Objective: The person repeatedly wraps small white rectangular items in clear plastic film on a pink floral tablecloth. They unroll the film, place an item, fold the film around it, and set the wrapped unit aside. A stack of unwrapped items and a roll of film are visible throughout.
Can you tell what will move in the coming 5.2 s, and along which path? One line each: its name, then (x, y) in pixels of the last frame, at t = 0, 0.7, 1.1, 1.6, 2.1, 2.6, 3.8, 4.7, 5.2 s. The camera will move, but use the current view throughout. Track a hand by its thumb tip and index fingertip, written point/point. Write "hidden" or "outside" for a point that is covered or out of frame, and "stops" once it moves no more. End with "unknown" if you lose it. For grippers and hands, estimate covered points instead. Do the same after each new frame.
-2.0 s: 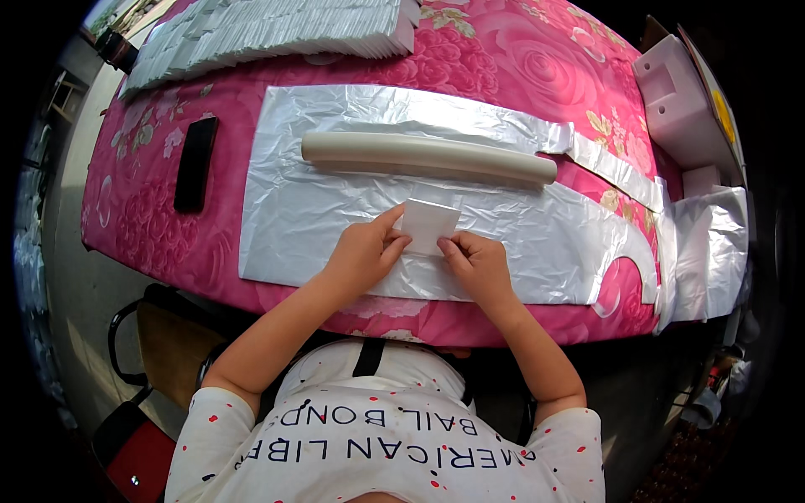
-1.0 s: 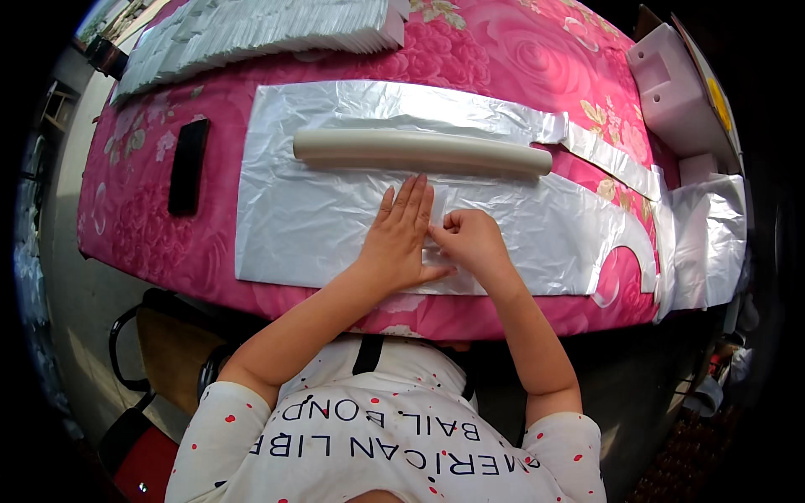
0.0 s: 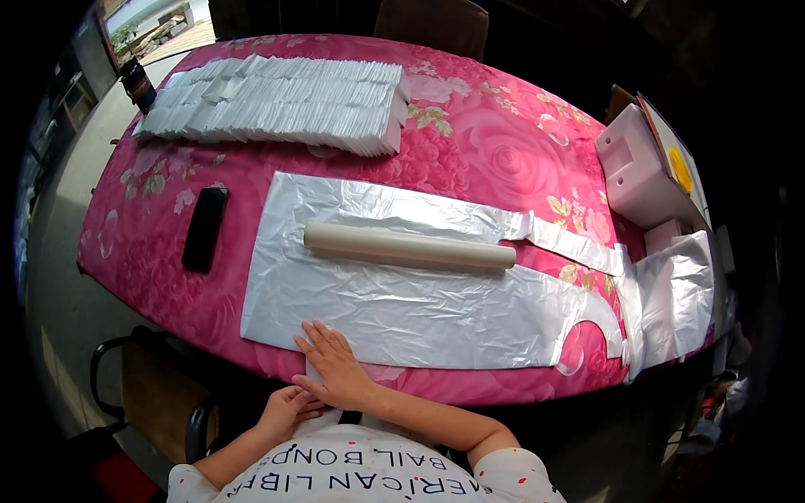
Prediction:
off-white rolling tube: (410, 249) (410, 249) (410, 249) (425, 311) (463, 314) (495, 319) (486, 320) stops
folded white plastic bag: (320, 372) (427, 187) (451, 159) stops
thin white plastic bag: (396, 287) (396, 287) (396, 287) (396, 287) (396, 287) (460, 290) (420, 283) (436, 277) (428, 275)
left hand: (309, 392)/(318, 392) (319, 390)/(323, 377) (319, 390)/(324, 379) (409, 379)/(418, 335) (456, 354)/(457, 295) (487, 363)/(507, 325) (302, 261)/(308, 246) (462, 330)/(469, 290) (460, 330)/(466, 292)
right hand: (297, 377)/(298, 335) (443, 187)/(439, 190) (457, 201)/(462, 191) (447, 358)/(449, 332) (597, 316)/(605, 304) (587, 322)/(594, 324) (464, 399)/(478, 395) (486, 300)/(485, 311) (547, 208)/(540, 202)

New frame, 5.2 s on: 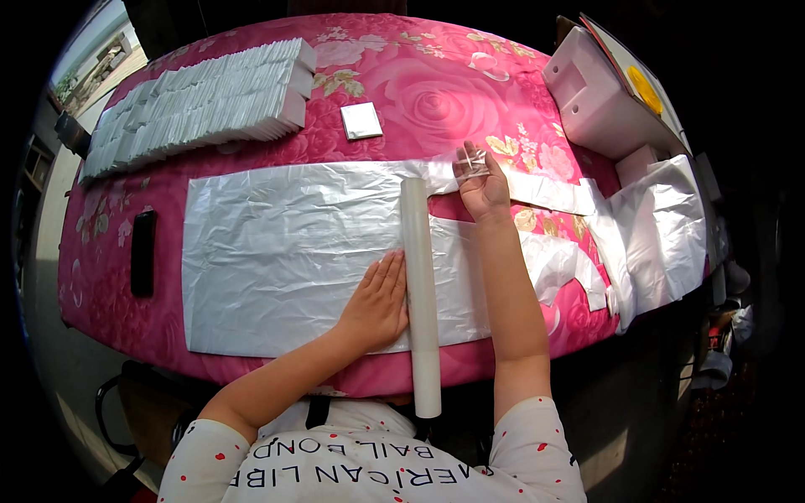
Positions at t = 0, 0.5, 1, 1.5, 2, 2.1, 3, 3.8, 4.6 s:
off-white rolling tube: (421, 296) (421, 296) (421, 296) (422, 298) (428, 295) (421, 295) (232, 294) (238, 272) (269, 317)
thin white plastic bag: (365, 249) (355, 250) (314, 246) (299, 254) (303, 254) (296, 253) (222, 256) (228, 244) (271, 288)
left hand: (403, 305)/(402, 262) (404, 306)/(402, 262) (411, 304)/(412, 261) (392, 251)/(391, 224) (359, 193)/(390, 205) (333, 202)/(368, 212) (196, 372)/(203, 358) (260, 396)/(259, 372) (247, 365)/(272, 369)
right hand: (487, 151)/(477, 145) (611, 127)/(595, 105) (212, 299)/(205, 272) (390, 321)/(382, 283) (434, 316)/(433, 273) (423, 321)/(421, 275) (220, 313)/(202, 287) (200, 277)/(222, 245) (240, 325)/(257, 295)

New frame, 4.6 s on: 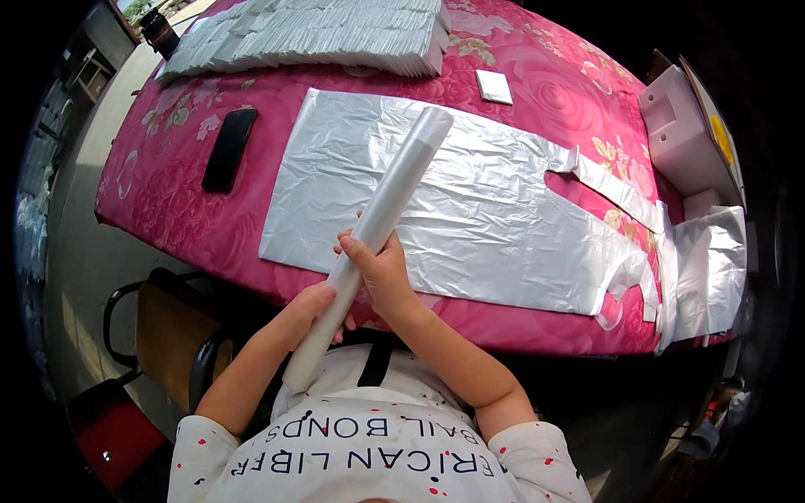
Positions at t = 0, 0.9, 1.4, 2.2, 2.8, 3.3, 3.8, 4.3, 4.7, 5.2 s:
off-white rolling tube: (370, 241) (348, 294) (387, 298) (431, 245) (431, 242) (564, 214) (457, 226) (457, 154) stops
thin white plastic bag: (387, 210) (367, 269) (490, 230) (456, 216) (447, 217) (444, 240) (439, 248) (439, 248) (438, 264) (452, 232)
left hand: (333, 286)/(352, 299) (321, 337)/(339, 331) (305, 372)/(315, 360) (415, 302)/(431, 267) (423, 353)/(433, 297) (399, 352)/(441, 322) (417, 345)/(447, 329) (408, 339)/(436, 320) (411, 329)/(440, 312) (430, 262)/(431, 232)
right hand: (346, 238)/(362, 216) (423, 192)/(422, 195) (570, 179)/(568, 183) (498, 172)/(497, 178) (466, 230)/(471, 196) (571, 249)/(580, 221) (492, 243)/(482, 214) (480, 208)/(466, 176) (450, 297)/(429, 273) (459, 251)/(456, 251)

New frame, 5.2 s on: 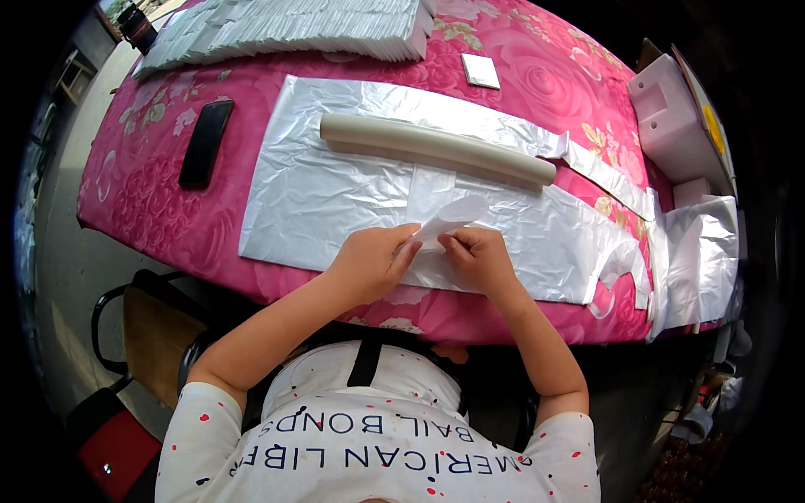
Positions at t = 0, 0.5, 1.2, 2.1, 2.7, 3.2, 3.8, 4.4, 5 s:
thin white plastic bag: (436, 221) (431, 198) (430, 202) (431, 216) (444, 219) (436, 217) (311, 303) (417, 143) (495, 74)
left hand: (415, 254)/(415, 222) (427, 277)/(427, 222) (413, 246)/(427, 211) (410, 225)/(410, 192) (447, 250)/(440, 191) (438, 259)/(426, 190) (317, 329)/(328, 329) (336, 328)/(337, 296) (332, 325)/(335, 294)
right hand: (445, 241)/(441, 241) (435, 232)/(445, 238) (452, 228)/(437, 199) (445, 225)/(446, 233) (446, 219)/(448, 236) (467, 242)/(476, 235) (299, 314)/(300, 263) (438, 146)/(439, 143) (492, 94)/(504, 90)

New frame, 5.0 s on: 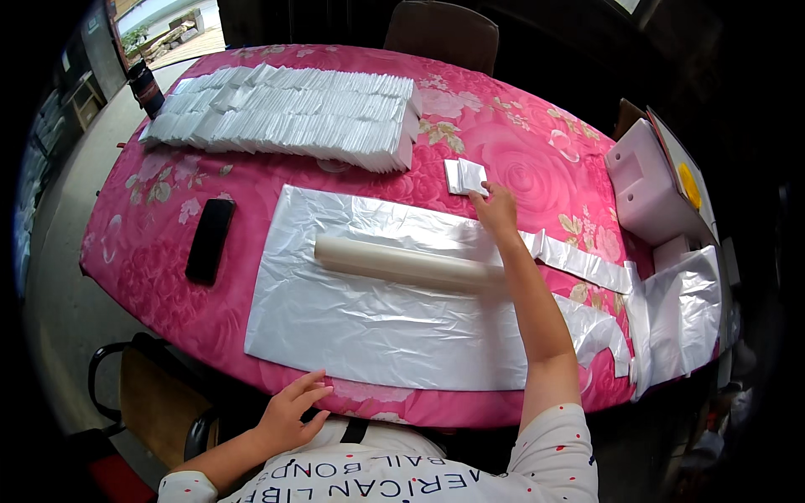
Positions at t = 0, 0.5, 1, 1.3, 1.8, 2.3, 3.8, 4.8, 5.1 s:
off-white rolling tube: (423, 268) (438, 319) (489, 338) (489, 338) (492, 338) (497, 339) (493, 343) stops
thin white plastic bag: (402, 296) (402, 296) (402, 296) (402, 296) (402, 296) (455, 305) (437, 294) (434, 291) (429, 289)
left hand: (328, 416)/(330, 391) (421, 377)/(429, 329) (479, 390)/(492, 343) (479, 390)/(492, 344) (488, 390)/(499, 345) (497, 390)/(504, 346) (435, 329)/(450, 301) (465, 348)/(470, 312) (466, 348)/(474, 314)
right hand: (471, 198)/(483, 190) (463, 369)/(469, 344) (586, 339)/(598, 322) (597, 342)/(613, 325) (586, 332)/(597, 316) (609, 342)/(613, 340) (469, 415)/(485, 408) (517, 233)/(510, 231) (594, 241)/(586, 228)

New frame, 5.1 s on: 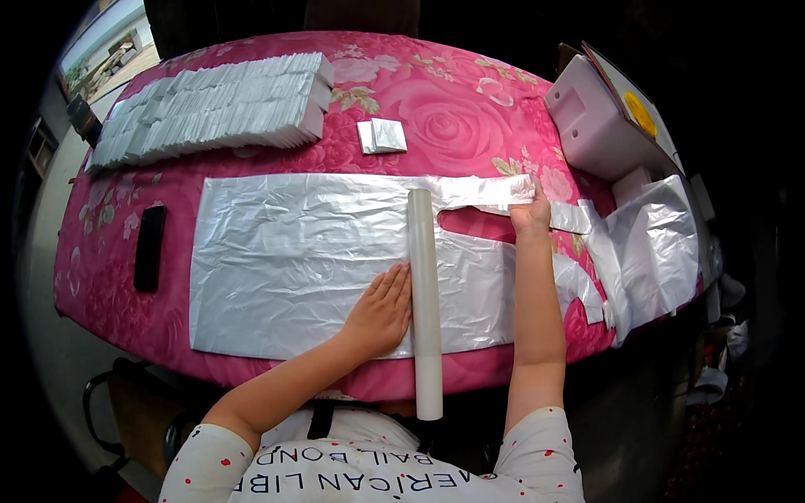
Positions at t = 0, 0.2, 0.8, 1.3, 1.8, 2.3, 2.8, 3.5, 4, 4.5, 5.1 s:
off-white rolling tube: (425, 303) (425, 303) (425, 303) (425, 303) (425, 302) (341, 301) (254, 291) (235, 309) (280, 311) (276, 359) (274, 373)
thin white plastic bag: (371, 258) (371, 257) (334, 244) (312, 256) (326, 252) (296, 272) (244, 268) (222, 279) (288, 275) (287, 327) (281, 346)
right hand: (542, 183)/(531, 171) (590, 191)/(582, 177) (235, 262)/(229, 243) (319, 343)/(304, 312) (444, 334)/(439, 305) (304, 379)/(281, 343) (261, 301)/(241, 265) (221, 251)/(228, 241) (265, 264)/(288, 247) (354, 241)/(365, 222) (323, 263)/(326, 265)

